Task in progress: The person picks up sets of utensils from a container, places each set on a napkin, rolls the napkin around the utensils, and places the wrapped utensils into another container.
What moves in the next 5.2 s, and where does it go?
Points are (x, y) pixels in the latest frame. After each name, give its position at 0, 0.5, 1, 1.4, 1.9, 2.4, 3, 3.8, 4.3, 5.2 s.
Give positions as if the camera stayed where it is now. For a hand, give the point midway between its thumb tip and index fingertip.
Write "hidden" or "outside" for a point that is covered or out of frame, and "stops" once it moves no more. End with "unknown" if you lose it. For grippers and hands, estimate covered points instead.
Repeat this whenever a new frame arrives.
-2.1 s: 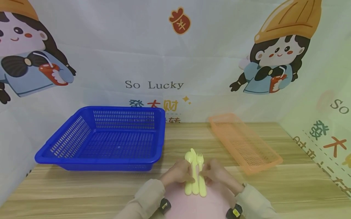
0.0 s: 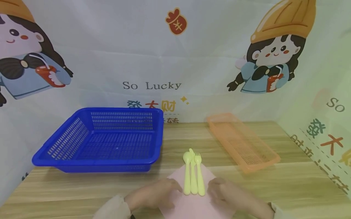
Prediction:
pink napkin: (195, 200) (195, 200) (195, 200) (194, 199) (194, 197) (195, 180) (194, 181) (194, 179) stops
left hand: (172, 192) (172, 208) (172, 209) (171, 207) (164, 193) (163, 180) (169, 176) (191, 198) (191, 197) (196, 198)
right hand: (205, 189) (207, 209) (203, 210) (204, 209) (210, 196) (213, 184) (213, 178) (211, 176) (191, 198) (196, 199)

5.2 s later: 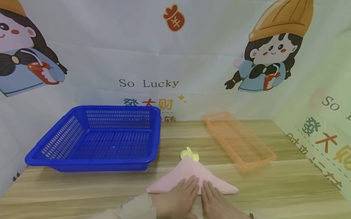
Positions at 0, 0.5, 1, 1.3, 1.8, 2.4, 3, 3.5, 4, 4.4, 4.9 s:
left hand: (194, 196) (193, 196) (193, 196) (193, 197) (182, 195) (177, 197) (160, 197) (163, 192) (181, 195) (194, 194) (197, 194)
right hand: (194, 198) (205, 198) unknown

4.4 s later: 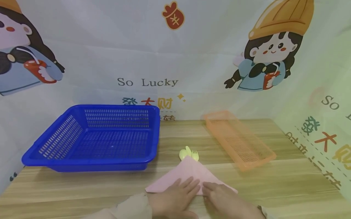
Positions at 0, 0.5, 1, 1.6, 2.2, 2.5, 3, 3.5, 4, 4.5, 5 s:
pink napkin: (190, 176) (189, 174) (190, 174) (190, 174) (188, 173) (187, 172) (185, 171) (189, 175) stops
left hand: (193, 194) (196, 193) (198, 194) (197, 195) (197, 195) (198, 194) (192, 189) (187, 172) (184, 178) (178, 181) (173, 182)
right hand: (198, 189) (200, 183) (202, 175) (204, 179) (199, 171) (196, 173) (189, 170) (186, 171) (184, 177) (183, 191) (185, 192)

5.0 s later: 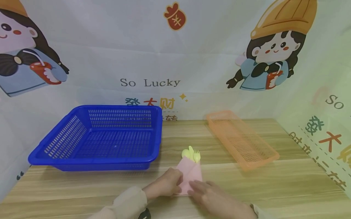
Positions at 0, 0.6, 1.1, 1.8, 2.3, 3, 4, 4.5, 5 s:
left hand: (175, 182) (184, 189) (184, 196) (180, 195) (180, 195) (174, 188) (175, 184) stops
right hand: (187, 192) (185, 196) (191, 202) (187, 189) (185, 190) (185, 195) (187, 187) stops

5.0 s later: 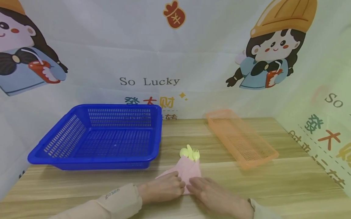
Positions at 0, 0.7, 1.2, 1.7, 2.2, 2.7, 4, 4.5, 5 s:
pink napkin: (187, 173) (190, 170) (189, 171) (192, 174) (191, 172) (191, 174) (194, 176) (191, 176) (189, 176)
left hand: (175, 184) (181, 181) (185, 183) (183, 172) (183, 181) (184, 187) (184, 177) (180, 168) (179, 171)
right hand: (185, 187) (185, 187) (188, 186) (188, 183) (189, 178) (196, 182) (193, 173) (189, 170) (186, 171)

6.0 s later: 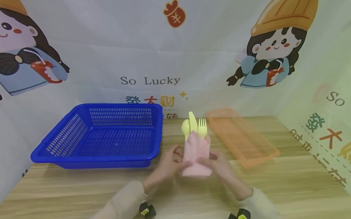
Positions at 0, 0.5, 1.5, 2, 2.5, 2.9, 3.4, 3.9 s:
yellow plastic utensil set: (194, 128) (197, 120) (189, 120) (185, 121) (175, 120) (174, 120) (175, 120) (173, 123)
pink napkin: (196, 155) (197, 148) (192, 147) (190, 147) (185, 143) (184, 143) (185, 144) (183, 147)
left hand: (183, 151) (188, 149) (187, 146) (187, 147) (183, 142) (182, 142) (183, 142) (184, 137)
right hand: (192, 154) (192, 147) (188, 144) (189, 145) (190, 151) (187, 150) (187, 152) (186, 153)

